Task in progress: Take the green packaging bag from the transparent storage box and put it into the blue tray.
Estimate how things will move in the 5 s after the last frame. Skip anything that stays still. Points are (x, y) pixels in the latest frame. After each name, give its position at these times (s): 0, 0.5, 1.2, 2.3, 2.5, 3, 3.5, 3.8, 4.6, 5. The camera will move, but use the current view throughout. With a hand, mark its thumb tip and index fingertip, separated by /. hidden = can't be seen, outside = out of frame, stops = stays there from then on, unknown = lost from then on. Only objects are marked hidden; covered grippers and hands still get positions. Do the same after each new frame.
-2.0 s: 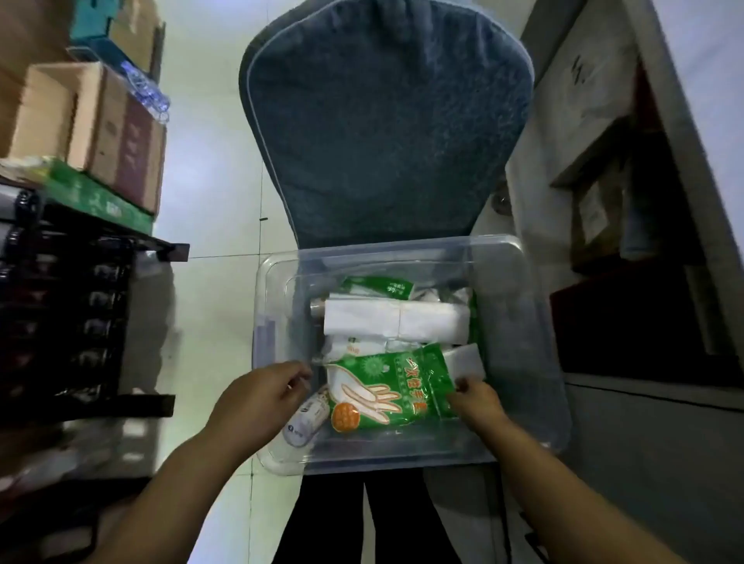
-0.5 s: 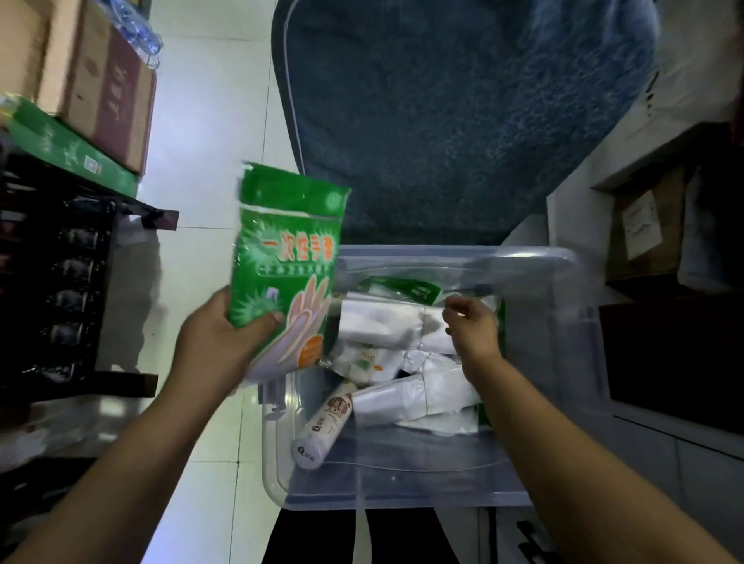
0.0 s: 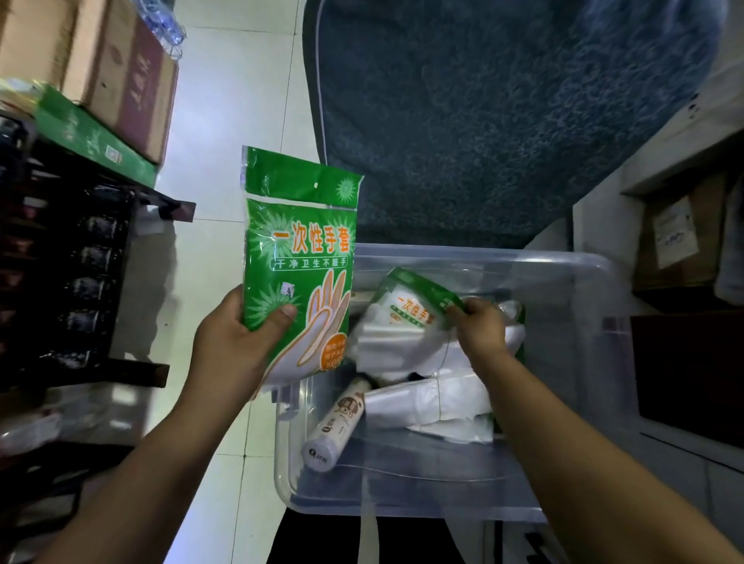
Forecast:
green disposable glove packet: (299, 265) (313, 286) (357, 321) hidden hidden hidden hidden hidden hidden hidden
green disposable glove packet: (407, 305) (535, 346) (425, 362) outside hidden hidden hidden hidden hidden hidden
left hand: (288, 306)/(285, 291) (297, 320)/(293, 310) (332, 349)/(331, 340) outside unknown
right hand: (451, 307)/(449, 314) (504, 372)/(501, 374) (453, 371)/(474, 370) outside outside unknown

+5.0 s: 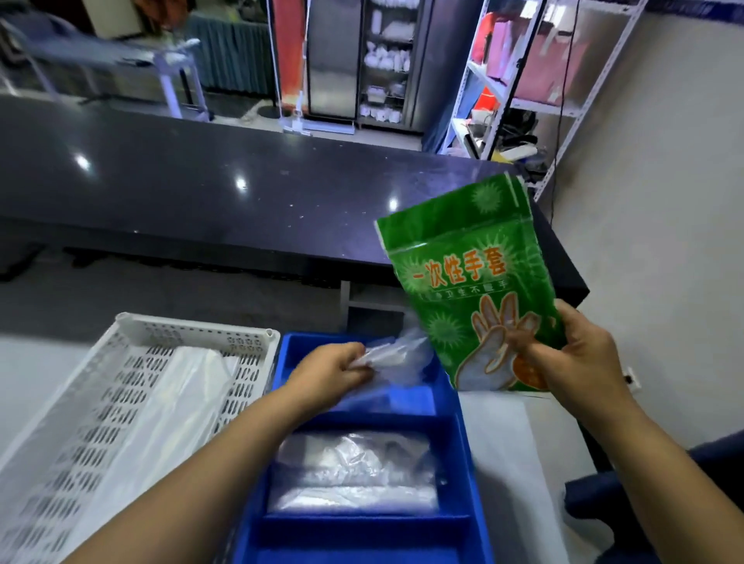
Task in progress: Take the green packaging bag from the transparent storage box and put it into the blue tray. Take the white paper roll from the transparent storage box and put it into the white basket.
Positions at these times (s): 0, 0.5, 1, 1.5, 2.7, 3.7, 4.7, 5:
green disposable glove packet: (477, 287) (356, 362) (350, 370) (355, 363) stops
loose clear plastic gloves: (393, 358) (191, 334) (170, 336) (313, 314) (364, 389) (355, 402) stops
left hand: (371, 373)/(355, 378) (195, 343)/(203, 350) (184, 363)/(186, 368) (303, 335)/(286, 351) (332, 381)/(332, 355) (222, 410)/(236, 396) unknown
right hand: (505, 336)/(509, 314) (404, 362)/(395, 341) (367, 348)/(362, 324) (379, 311)/(375, 272) (402, 389)/(397, 369) (365, 363)/(359, 358) outside outside

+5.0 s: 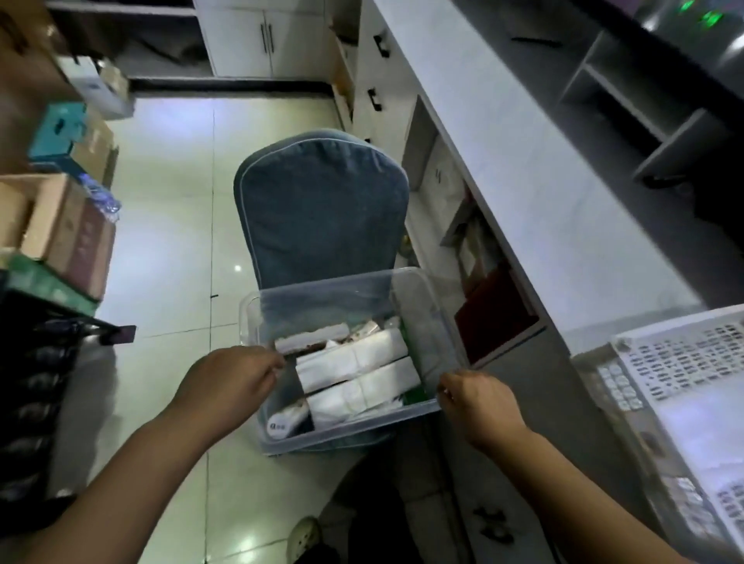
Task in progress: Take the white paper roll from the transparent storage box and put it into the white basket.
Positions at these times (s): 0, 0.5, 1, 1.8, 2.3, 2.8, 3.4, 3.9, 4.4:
banded white bag bundle: (351, 359) (351, 359) (351, 360) (290, 313) (242, 339) (272, 313) (358, 273) (587, 300) (722, 377)
banded white bag bundle: (364, 393) (364, 393) (364, 393) (364, 393) (363, 395) (363, 324) (487, 252) outside outside
left hand: (279, 364)/(291, 356) (263, 345)/(269, 340) (288, 346)/(294, 340) (302, 297)/(294, 302) (246, 323)/(242, 315) (268, 285)/(261, 285) (349, 235)/(346, 228) (616, 267)/(629, 250) outside
right hand: (441, 390)/(447, 396) (359, 346)/(355, 340) (354, 345)/(353, 338) (346, 324)/(343, 321) (363, 376)/(360, 370) (379, 326)/(380, 324) (490, 256)/(494, 259) outside outside

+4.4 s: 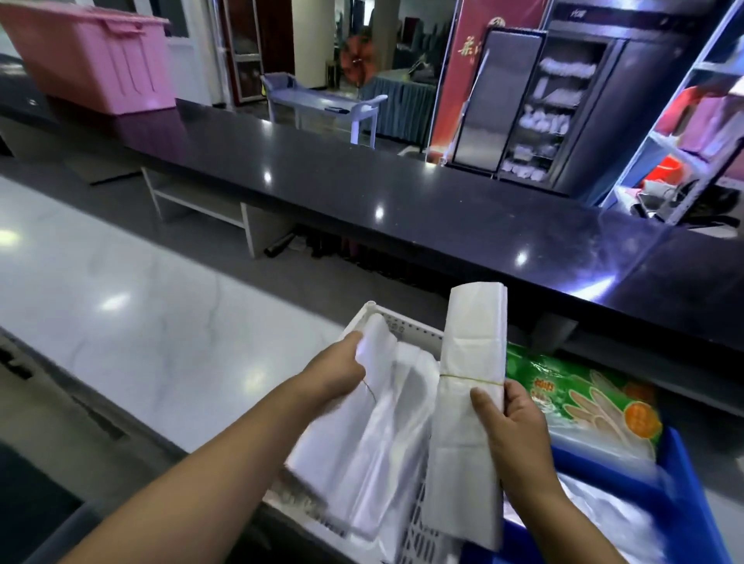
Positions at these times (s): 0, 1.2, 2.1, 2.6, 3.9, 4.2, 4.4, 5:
banded white bag bundle: (346, 413) (329, 326) stops
banded white bag bundle: (468, 409) (515, 412) (465, 405) (387, 431) (393, 471) stops
loose white plastic bags: (395, 442) (415, 448) (373, 355) (287, 319) (372, 416) (374, 414) (370, 416) (351, 419)
left hand: (355, 366)/(367, 337) (408, 425)/(388, 408) (363, 362)/(359, 337) (285, 331)/(277, 307) (363, 413)/(360, 381) (407, 431)/(402, 376) (409, 442)/(404, 384) (291, 454)/(302, 424)
right hand: (474, 390)/(474, 385) (521, 396)/(524, 388) (463, 389)/(465, 382) (404, 418)/(426, 395) (445, 367)/(438, 357) (428, 375)/(415, 361) (397, 366)/(386, 343) (384, 354)/(380, 339)

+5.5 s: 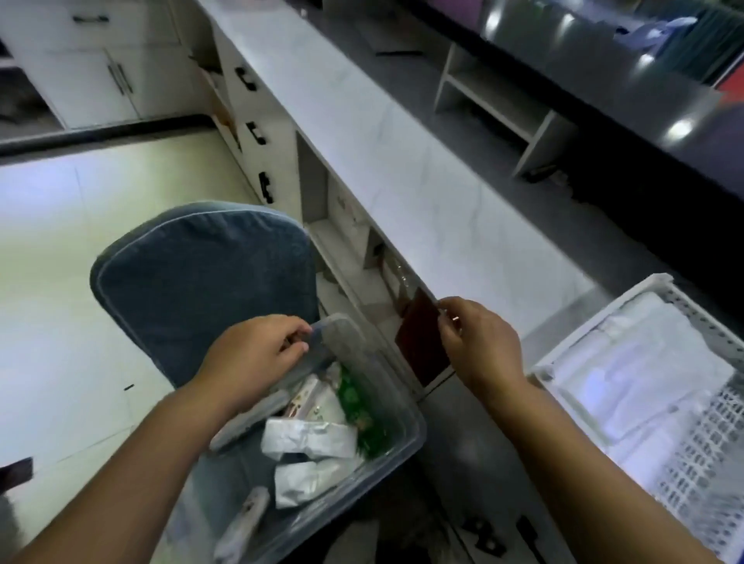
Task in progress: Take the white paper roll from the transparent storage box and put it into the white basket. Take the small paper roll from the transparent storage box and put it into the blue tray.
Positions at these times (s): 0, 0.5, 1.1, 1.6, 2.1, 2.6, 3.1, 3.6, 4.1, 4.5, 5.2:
small roll with printed label: (242, 526) (242, 526) (235, 530) (222, 463) (186, 422) (200, 414) (230, 363) (436, 365) (717, 459) outside outside
small roll with printed label: (302, 398) (302, 398) (302, 398) (302, 398) (290, 403) (295, 407) (354, 388) (621, 503) outside outside outside
left hand: (300, 346)/(309, 333) (167, 444)/(179, 431) (136, 516)/(149, 495) (218, 465)/(206, 429) (173, 431)/(162, 410) (182, 423)/(173, 399) (197, 366)/(193, 341) (388, 331)/(403, 324) (656, 405)/(690, 410) (722, 426)/outside (725, 417)/outside
right hand: (437, 318)/(428, 306) (286, 454)/(278, 452) (235, 534)/(218, 516) (228, 482)/(233, 449) (303, 403)/(289, 385) (323, 419)/(326, 401) (369, 435)/(390, 401) outside/(668, 540) outside outside outside

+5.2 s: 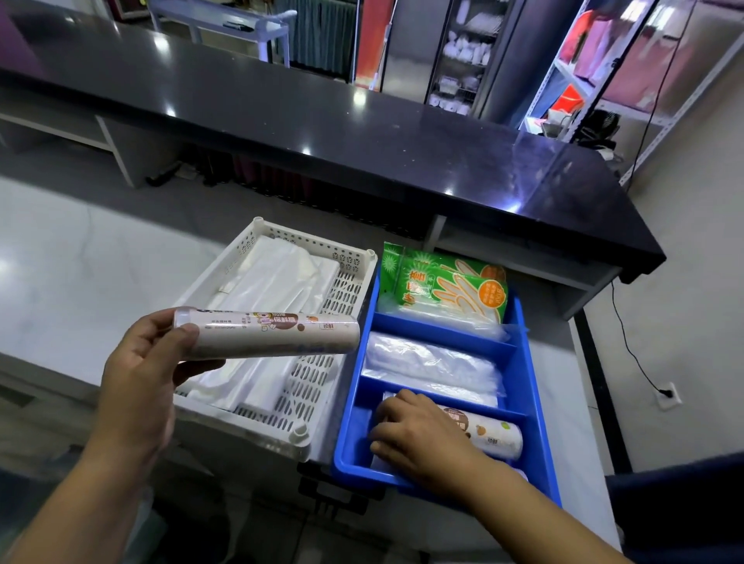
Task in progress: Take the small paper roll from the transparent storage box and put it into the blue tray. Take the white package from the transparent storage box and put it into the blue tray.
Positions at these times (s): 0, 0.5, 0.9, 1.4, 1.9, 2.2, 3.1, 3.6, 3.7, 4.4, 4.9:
small roll with printed label: (267, 333) (330, 354) (453, 415) (456, 465) (429, 460) (414, 461) (414, 461) (414, 461) (414, 461) hidden hidden
plain cling film roll: (448, 467) (473, 407) (605, 412) (617, 418) (579, 404) (445, 372) (418, 425) (418, 425) (418, 425) hidden hidden
left hand: (184, 326)/(195, 315) (268, 349)/(274, 326) (396, 415)/(401, 373) (406, 454)/(412, 416) (378, 427)/(379, 412) (342, 402)/(355, 387) (343, 469)/(348, 431) (324, 469)/(329, 433) (285, 462)/(294, 419) outside outside
right hand: (371, 438)/(370, 428) (450, 434)/(457, 382) (622, 354)/(646, 341) (647, 361)/(658, 349) (579, 347)/(597, 331) (415, 395)/(429, 350) (494, 392)/(486, 385) (484, 391)/(473, 385) (448, 383)/(437, 379) outside outside

